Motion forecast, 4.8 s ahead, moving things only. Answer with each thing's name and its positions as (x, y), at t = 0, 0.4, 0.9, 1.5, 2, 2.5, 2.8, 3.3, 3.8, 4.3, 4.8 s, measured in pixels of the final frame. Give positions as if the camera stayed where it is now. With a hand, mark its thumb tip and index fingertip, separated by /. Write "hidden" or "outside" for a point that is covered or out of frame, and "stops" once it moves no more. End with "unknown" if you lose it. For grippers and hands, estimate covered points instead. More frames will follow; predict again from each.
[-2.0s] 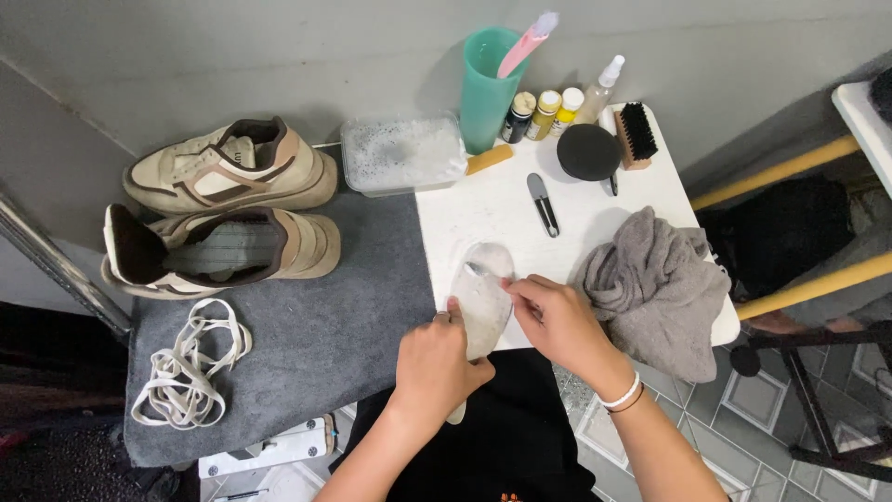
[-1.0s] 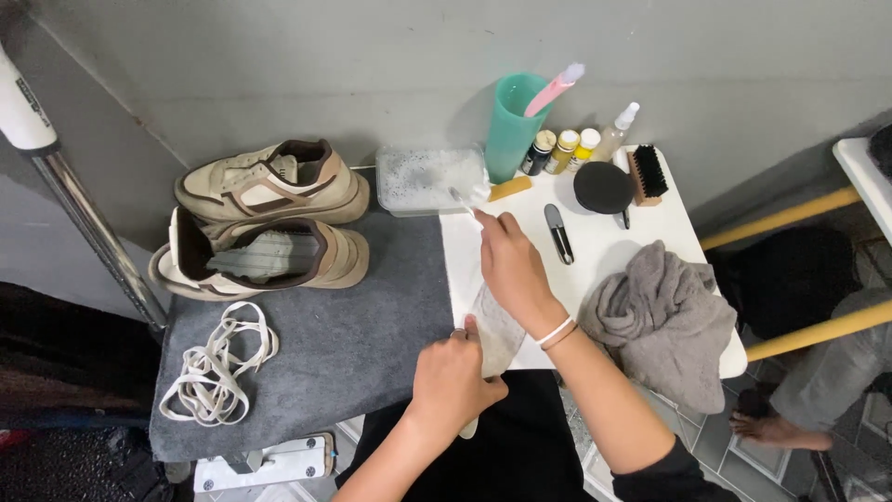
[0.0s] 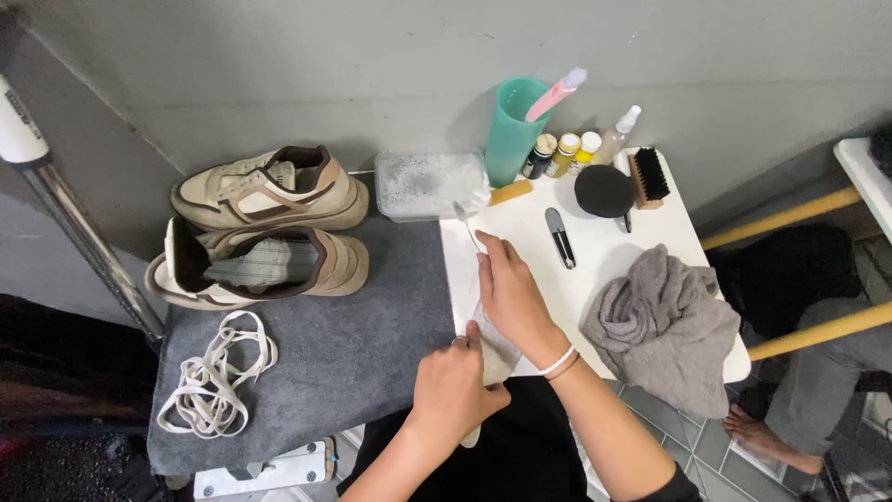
white toothbrush with grey bristles: (477, 243) (475, 238) (491, 248) (488, 258) (526, 298) (525, 296) (529, 294) (521, 309) (539, 308) (530, 307) (532, 294)
left hand: (491, 387)/(470, 321) (490, 386)/(471, 322) (492, 388)/(470, 321) (494, 387)/(470, 321) (493, 386)/(470, 323) (493, 385)/(470, 322) (494, 385)/(470, 322) (491, 385)/(469, 322) (500, 397)/(474, 333) (514, 395)/(477, 335) (512, 390)/(474, 333)
right hand: (481, 258)/(477, 234) (484, 252)/(475, 229) (492, 262)/(488, 241) (492, 272)/(483, 254) (538, 317)/(521, 298) (533, 311)/(522, 312) (540, 309)/(527, 293) (531, 324)/(517, 311) (545, 331)/(534, 325) (537, 325)/(524, 319) (542, 309)/(532, 304)

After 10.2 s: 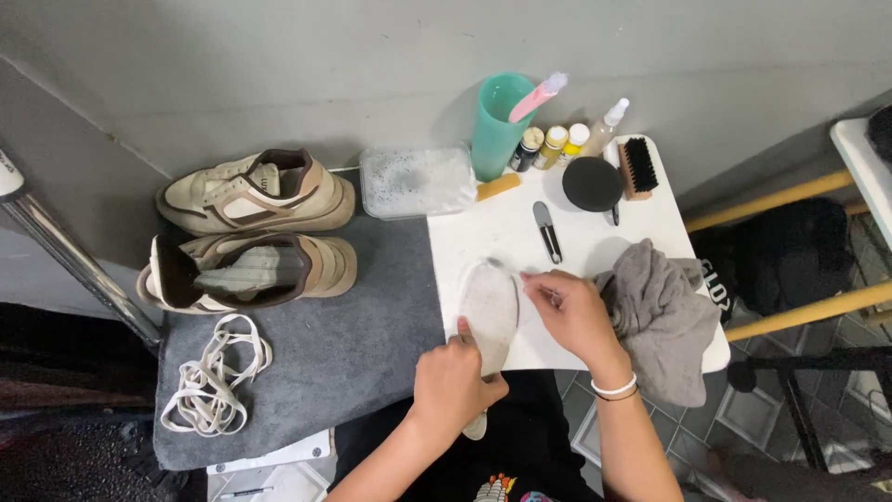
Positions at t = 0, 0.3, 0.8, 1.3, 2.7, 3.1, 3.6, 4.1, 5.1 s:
white toothbrush with grey bristles: (521, 276) (512, 288) (521, 285) (519, 278) (530, 288) (525, 289) (527, 286) (536, 283) (530, 298)
left hand: (487, 377)/(463, 317) (490, 376)/(463, 317) (484, 377)/(461, 314) (485, 375)/(460, 313) (488, 373)/(463, 321) (489, 373)/(475, 335) stops
right hand: (529, 290)/(524, 297) (517, 301)/(506, 295) (526, 296)/(514, 293) (526, 290)/(518, 291) (537, 302)/(525, 299) (531, 304)/(519, 294) (533, 300)/(523, 299) (543, 298)/(546, 313) (533, 310)/(524, 314)

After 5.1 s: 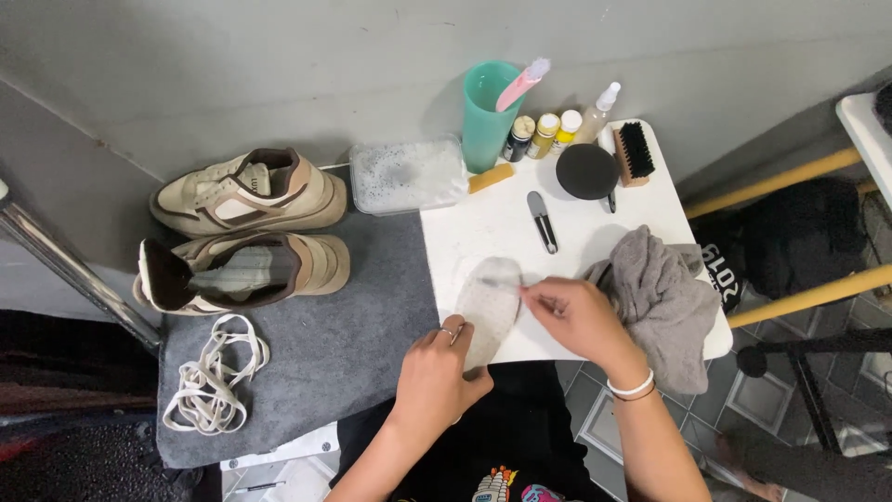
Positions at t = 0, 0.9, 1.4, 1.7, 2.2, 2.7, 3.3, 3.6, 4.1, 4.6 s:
left hand: (475, 369)/(467, 331) (472, 369)/(464, 332) (471, 370)/(465, 333) (471, 369)/(464, 332) (472, 369)/(464, 332) (471, 368)/(464, 332) (469, 371)/(463, 337) (470, 371)/(457, 352) (474, 374)/(459, 349) (476, 375)/(468, 331)
right hand: (525, 302)/(516, 306) (527, 289)/(518, 285) (515, 299)/(506, 302) (527, 284)/(522, 289) (514, 297)/(509, 305) (523, 288)/(516, 288) (533, 288)/(526, 288) (521, 312)/(512, 312) (532, 316)/(522, 304) (543, 311)/(531, 310)

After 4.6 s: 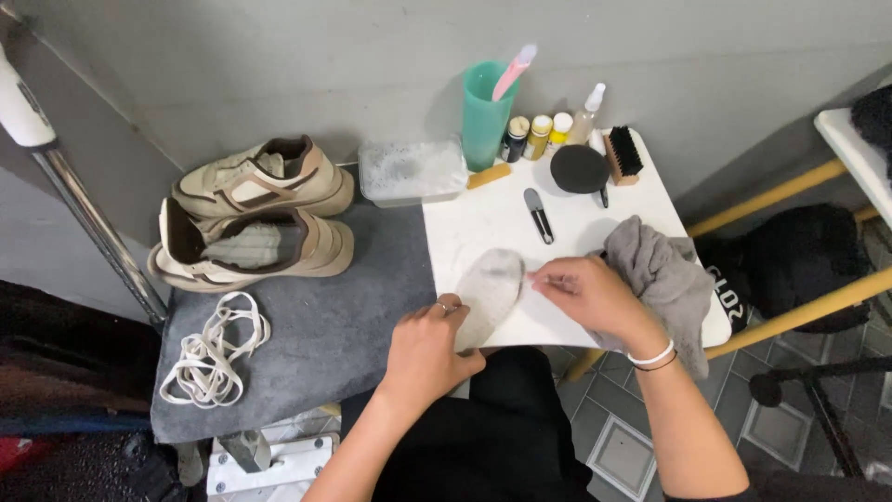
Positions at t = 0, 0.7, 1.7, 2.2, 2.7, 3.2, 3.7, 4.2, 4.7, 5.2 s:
right hand: (538, 285)/(527, 286) (540, 286)/(529, 291) (538, 282)/(525, 282) (533, 289)/(518, 283) (533, 278)/(522, 273) (532, 281)/(518, 276) (535, 273)/(524, 267) (528, 278)/(517, 273) (522, 292)/(511, 290) (525, 304)/(513, 297)

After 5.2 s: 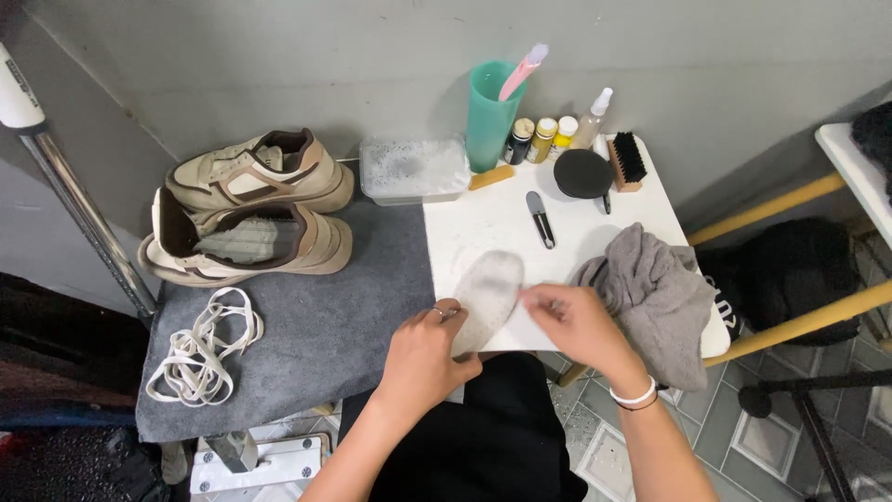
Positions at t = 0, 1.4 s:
white toothbrush with grey bristles: (521, 293) (468, 211)
right hand: (527, 308)/(515, 300) (477, 229)/(468, 208)

